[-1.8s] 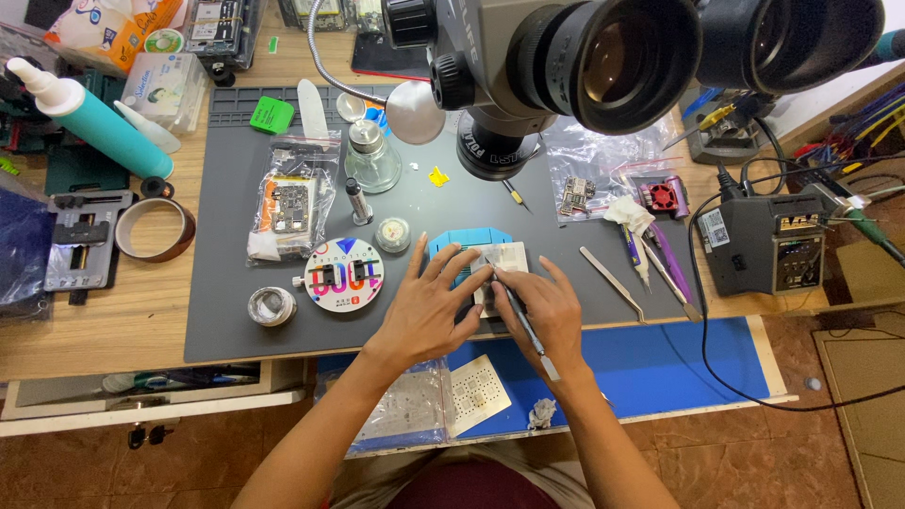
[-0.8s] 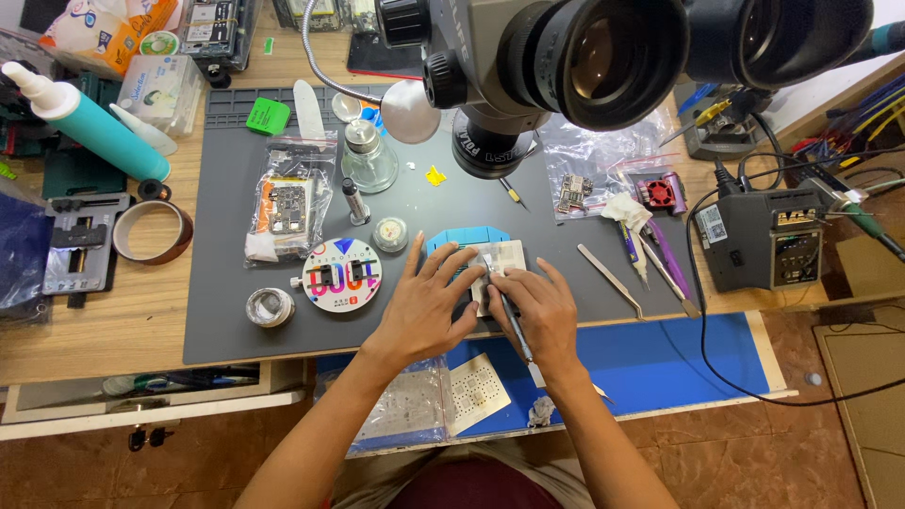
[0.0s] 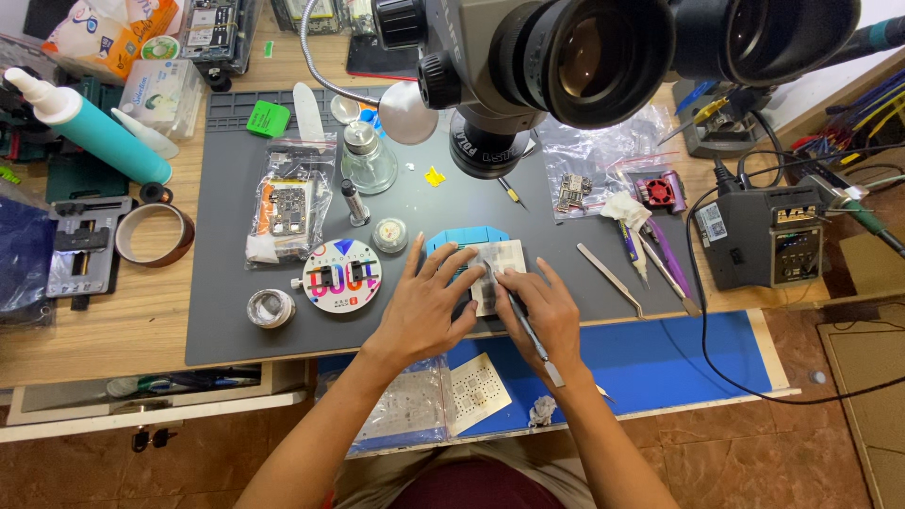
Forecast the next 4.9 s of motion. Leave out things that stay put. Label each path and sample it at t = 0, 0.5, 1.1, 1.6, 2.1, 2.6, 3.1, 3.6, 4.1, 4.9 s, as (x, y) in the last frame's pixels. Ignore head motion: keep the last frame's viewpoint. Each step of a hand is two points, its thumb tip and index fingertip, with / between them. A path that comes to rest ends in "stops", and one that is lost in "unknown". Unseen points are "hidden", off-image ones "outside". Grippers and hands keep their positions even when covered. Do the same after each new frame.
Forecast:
slim metal scalpel: (525, 325) (516, 309) stops

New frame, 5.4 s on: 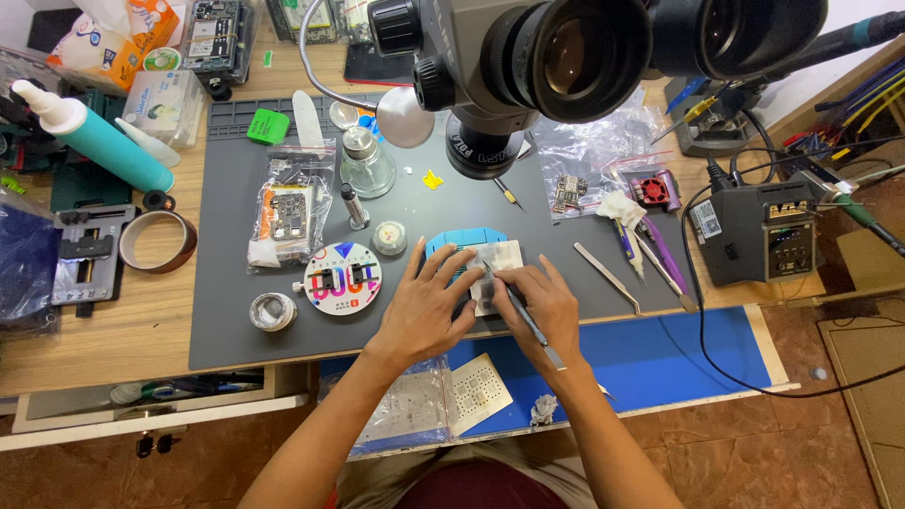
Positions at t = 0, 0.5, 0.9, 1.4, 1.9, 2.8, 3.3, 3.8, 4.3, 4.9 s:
left hand: (474, 303)/(485, 274) (474, 303)/(484, 272) (475, 302)/(485, 272) (475, 303)/(483, 272) (475, 304)/(484, 273) (475, 302)/(485, 272) (471, 271)/(481, 248) (482, 264)/(482, 243) stops

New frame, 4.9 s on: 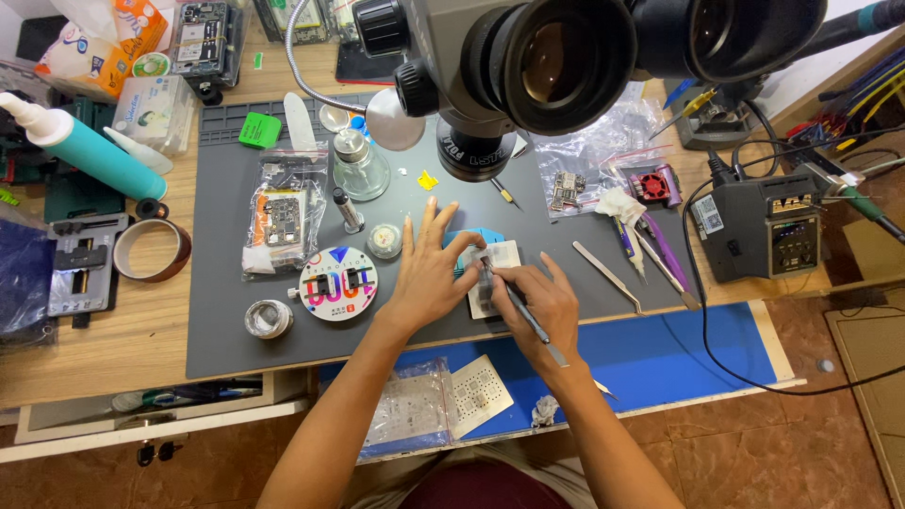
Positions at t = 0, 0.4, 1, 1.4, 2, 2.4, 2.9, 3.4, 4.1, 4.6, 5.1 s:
slim metal scalpel: (523, 311) (522, 311) (519, 306) (525, 309) (518, 305) (525, 312) (525, 308) (529, 308) (548, 315) (529, 309) (530, 301)

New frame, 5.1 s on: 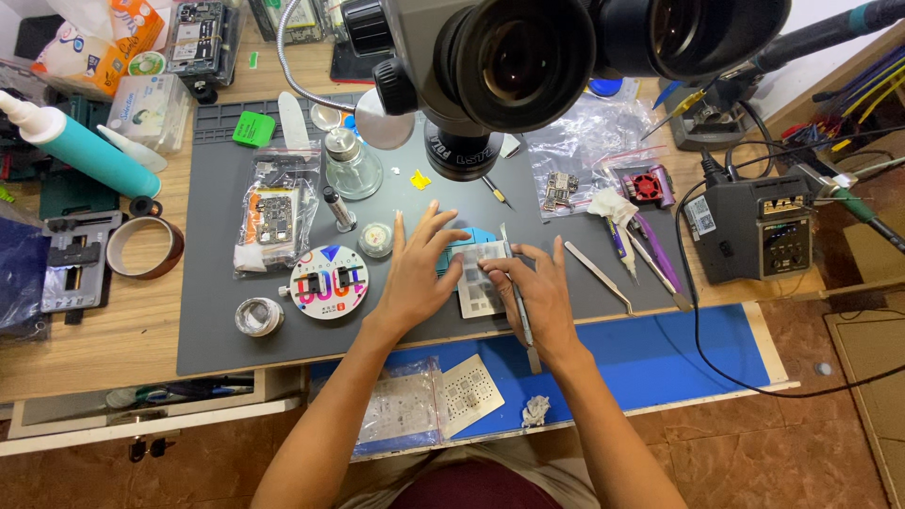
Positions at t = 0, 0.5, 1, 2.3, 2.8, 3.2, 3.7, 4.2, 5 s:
slim metal scalpel: (519, 301) (522, 299) (535, 286) (547, 249) (544, 240) (541, 243) (540, 242) (544, 243) (531, 233)
left hand: (460, 257)/(468, 240) (484, 305)/(478, 271) (489, 302)/(481, 266) (505, 297)/(483, 257) (503, 296)/(484, 259) stops
right hand: (493, 272)/(488, 270) (493, 273)/(488, 271) (504, 265)/(488, 263) (525, 248)/(522, 241) (508, 249)/(496, 248) (508, 252)/(488, 256) (504, 255)/(484, 258) (511, 254)/(485, 259) (500, 258)/(489, 258)

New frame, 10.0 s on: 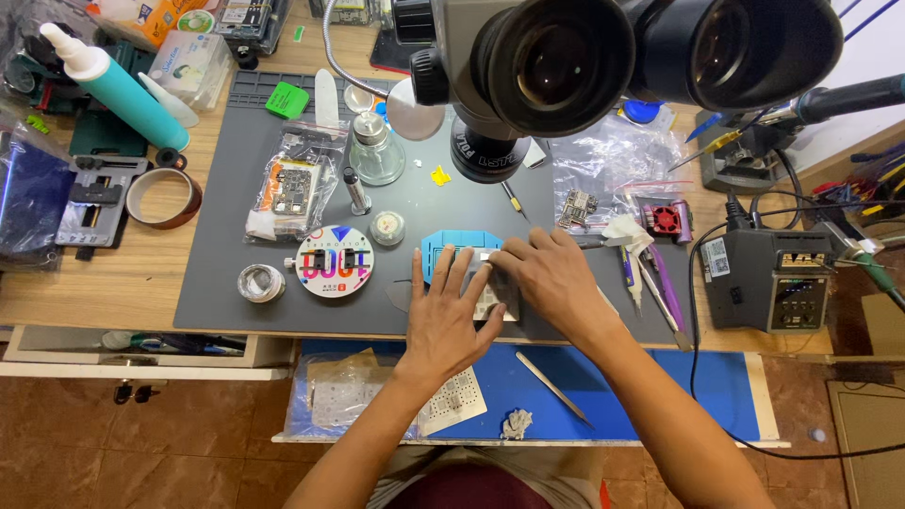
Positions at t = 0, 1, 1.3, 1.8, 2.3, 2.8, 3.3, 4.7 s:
slim metal scalpel: (557, 249) (555, 246) (557, 242) (555, 239) (553, 243) (547, 246) (547, 243) (549, 275)
left hand: (503, 304)/(490, 267) (508, 304)/(493, 264) (506, 306)/(493, 263) (507, 307)/(494, 264) (505, 306)/(494, 265) (505, 307)/(493, 268) (505, 308)/(494, 265) (462, 271)/(475, 241)
right hand: (516, 262)/(503, 266) (520, 260)/(501, 263) (519, 259)/(504, 264) (516, 258)/(506, 265) (513, 260)/(505, 268) (509, 263)/(498, 270) (511, 259)/(494, 266) (513, 261)/(511, 224)

